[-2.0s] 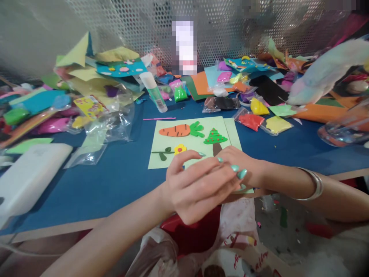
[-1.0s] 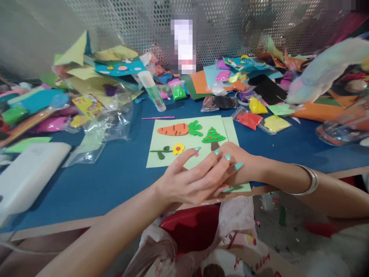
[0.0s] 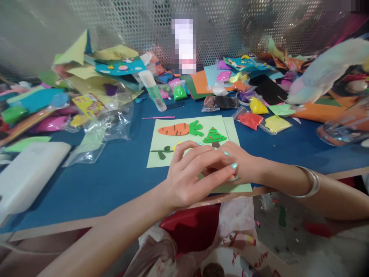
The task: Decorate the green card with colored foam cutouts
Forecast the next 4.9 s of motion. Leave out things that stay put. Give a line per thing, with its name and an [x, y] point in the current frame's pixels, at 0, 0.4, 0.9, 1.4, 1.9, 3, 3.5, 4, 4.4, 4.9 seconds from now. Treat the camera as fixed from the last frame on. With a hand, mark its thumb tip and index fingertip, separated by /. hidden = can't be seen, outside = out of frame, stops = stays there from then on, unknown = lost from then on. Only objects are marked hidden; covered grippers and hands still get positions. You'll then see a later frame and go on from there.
pink clay lump: hidden hidden hidden hidden [232, 146] [226, 143] [230, 132] hidden hidden hidden
left hand: [225, 170]/[232, 171] [207, 157]/[214, 153] [197, 151]/[204, 143] [193, 149]/[201, 133] [196, 146]/[203, 131] [202, 148]/[201, 141] [204, 154]/[203, 154] [205, 161]/[204, 161] [207, 168]/[212, 160] [208, 169]/[210, 163]
right hand: [213, 179]/[216, 174] [212, 166]/[216, 168] [211, 145]/[202, 145] [205, 144]/[203, 143] [211, 120]/[207, 141] [208, 122]/[204, 148] [215, 114]/[206, 135] [211, 122]/[208, 137] [211, 123]/[209, 139] [209, 126]/[207, 141]

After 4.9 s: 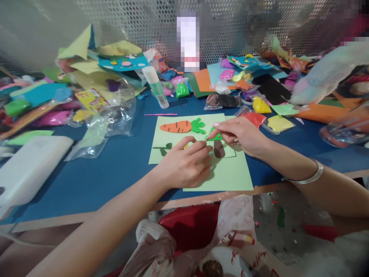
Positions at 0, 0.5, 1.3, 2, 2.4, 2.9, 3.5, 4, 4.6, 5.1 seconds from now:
left hand: [210, 167]/[212, 160] [201, 161]/[209, 156] [196, 158]/[205, 156] [196, 159]/[206, 156] [196, 160]/[205, 157] [197, 160]/[205, 157] [196, 159]/[204, 157] [200, 158]/[204, 153] [208, 156]/[209, 152] [208, 154]/[209, 152]
right hand: [212, 123]/[209, 138] [212, 125]/[211, 138] [224, 153]/[214, 160] [224, 159]/[219, 159] [222, 164]/[216, 157] [221, 163]/[216, 158] [220, 163]/[221, 161] [221, 154]/[221, 154] [221, 145]/[221, 147] [220, 141]/[220, 143]

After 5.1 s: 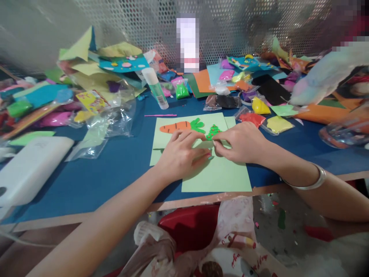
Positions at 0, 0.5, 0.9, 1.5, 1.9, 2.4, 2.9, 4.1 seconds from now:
left hand: [207, 155]/[208, 154] [206, 153]/[211, 150] [202, 149]/[208, 136] [218, 128]/[220, 123] [216, 119]/[218, 108] [173, 107]/[174, 99] unknown
right hand: [218, 143]/[219, 145] [221, 130]/[218, 130] [232, 98]/[215, 111] [234, 102]/[221, 103] [219, 115]/[210, 119] [229, 104]/[230, 108] [224, 111]/[226, 117] [203, 122]/[206, 128]

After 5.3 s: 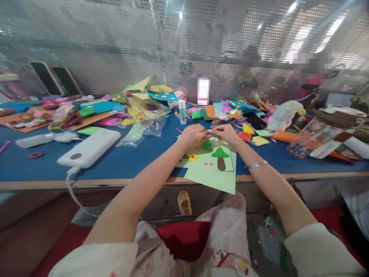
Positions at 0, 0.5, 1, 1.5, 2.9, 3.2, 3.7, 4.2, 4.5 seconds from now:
right hand: [210, 131]/[211, 135] [212, 131]/[217, 140] [212, 132]/[216, 141] [212, 130]/[214, 142] [212, 134]/[211, 138] [212, 134]/[208, 133] [215, 137]/[208, 133] [216, 138]/[208, 135] [217, 139]/[206, 133]

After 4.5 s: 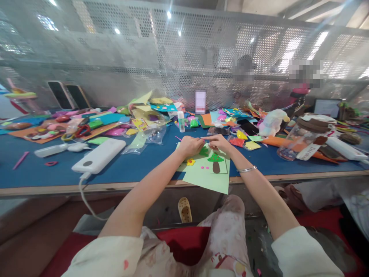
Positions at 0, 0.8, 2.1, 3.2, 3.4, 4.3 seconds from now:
left hand: [203, 144]/[200, 144] [203, 143]/[196, 144] [205, 145]/[203, 138] [206, 144]/[204, 139] [207, 145]/[204, 143] [204, 141]/[206, 133]
right hand: [212, 145]/[202, 140] [205, 145]/[203, 145] [206, 148]/[205, 149] [207, 136]/[213, 147] [209, 134]/[211, 146] [211, 129]/[206, 143]

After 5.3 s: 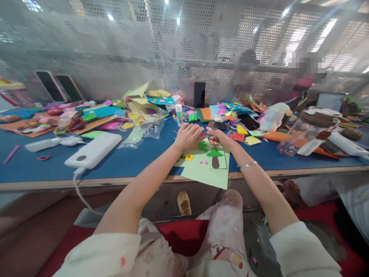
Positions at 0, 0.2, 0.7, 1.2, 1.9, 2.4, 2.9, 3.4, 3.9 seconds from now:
left hand: [204, 137]/[204, 130] [205, 139]/[209, 130] [200, 137]/[205, 134] [202, 133]/[201, 131] [201, 135]/[204, 132] [198, 137]/[206, 131] [198, 133]/[204, 128] [199, 130]/[197, 126] [201, 135]/[204, 128]
right hand: [207, 128]/[208, 137] [209, 127]/[211, 137] [208, 129]/[205, 137] [244, 121]/[245, 115] [248, 124]/[252, 120] unknown

